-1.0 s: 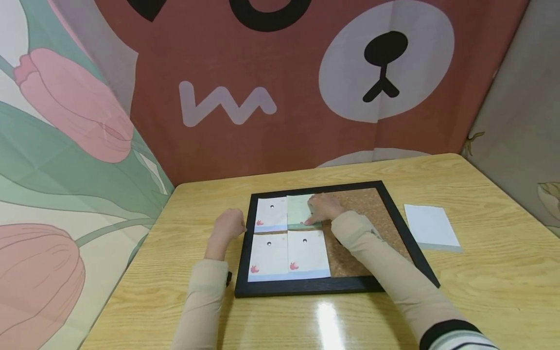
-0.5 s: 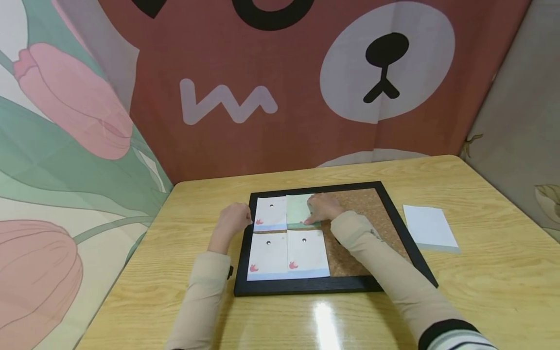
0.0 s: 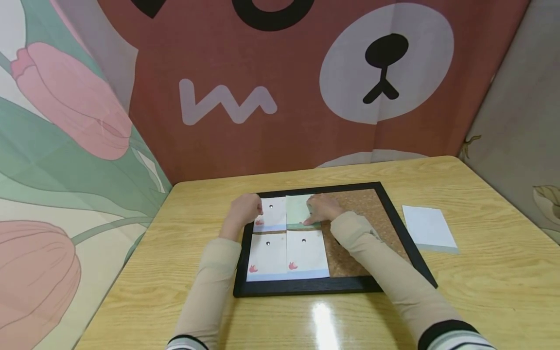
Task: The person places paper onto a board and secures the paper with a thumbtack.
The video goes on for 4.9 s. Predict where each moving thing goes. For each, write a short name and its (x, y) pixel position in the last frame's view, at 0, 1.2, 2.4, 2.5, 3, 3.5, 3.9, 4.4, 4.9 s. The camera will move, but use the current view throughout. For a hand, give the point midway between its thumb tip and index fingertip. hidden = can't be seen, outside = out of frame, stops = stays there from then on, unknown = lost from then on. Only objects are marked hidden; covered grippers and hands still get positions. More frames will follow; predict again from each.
small metal thumbtack: hidden (285, 207) (296, 200) (297, 199) (300, 204) (300, 204) (300, 204) hidden hidden
left hand: (262, 213) (284, 207) (296, 198) (298, 199) stops

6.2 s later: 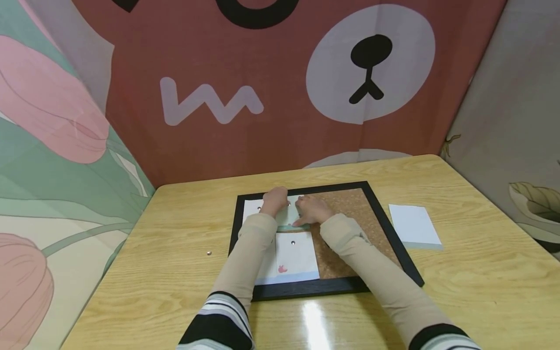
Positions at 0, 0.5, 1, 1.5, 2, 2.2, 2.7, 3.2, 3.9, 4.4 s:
left hand: (290, 202) (287, 205) (285, 209) (283, 218) stops
right hand: (296, 215) (296, 215) (296, 216) (298, 222) (299, 222) (300, 222) (304, 216) (311, 214) (327, 208) (339, 201)

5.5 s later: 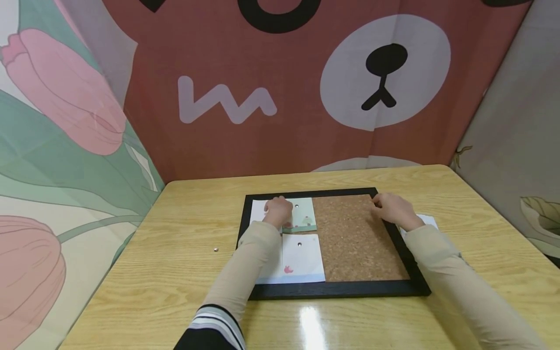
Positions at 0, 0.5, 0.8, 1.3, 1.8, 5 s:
white paper with a pale blue border: (428, 223) (428, 223) (428, 223) (428, 223) (424, 235) hidden
right hand: (373, 206) (390, 208) (406, 213) (424, 226) (435, 227) unknown

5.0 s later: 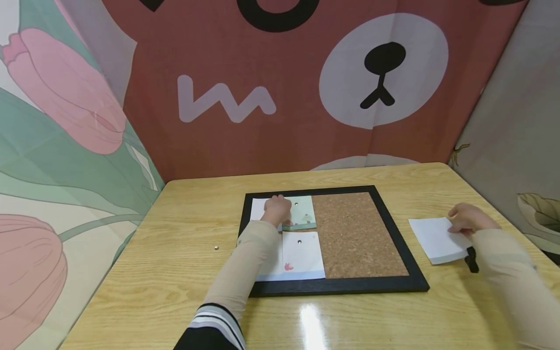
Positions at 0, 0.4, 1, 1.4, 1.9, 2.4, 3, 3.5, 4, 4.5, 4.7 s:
white paper with a pale blue border: hidden (434, 235) (411, 227) (393, 228) (371, 231) (359, 233) (346, 241) (345, 246) (343, 248) stops

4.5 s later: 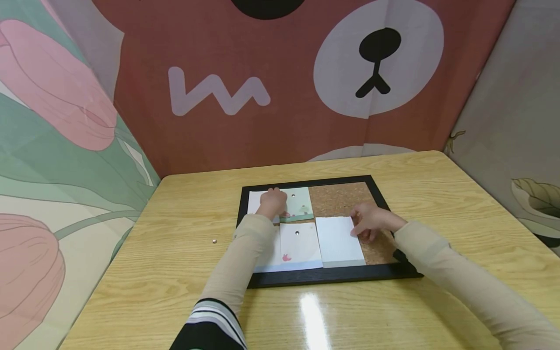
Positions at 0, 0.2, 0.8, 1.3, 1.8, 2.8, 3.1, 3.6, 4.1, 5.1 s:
left hand: (288, 208) (288, 208) (288, 208) (288, 209) (287, 214) (247, 220) (237, 220) (217, 231) (216, 236) (214, 236)
right hand: (352, 226) (348, 226) (341, 239) stops

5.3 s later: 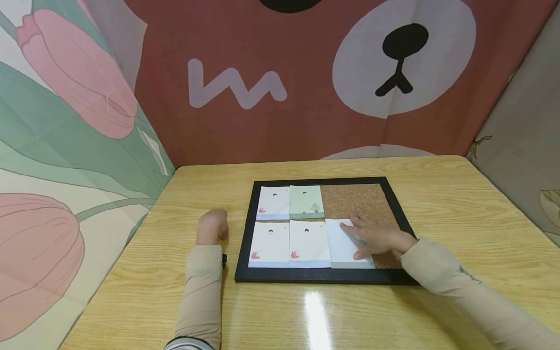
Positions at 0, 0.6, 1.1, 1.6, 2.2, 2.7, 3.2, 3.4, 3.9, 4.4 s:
left hand: (225, 233) (224, 220) (229, 227) (245, 224) (252, 222) (259, 218) (270, 212) (278, 211) (304, 210) (333, 219)

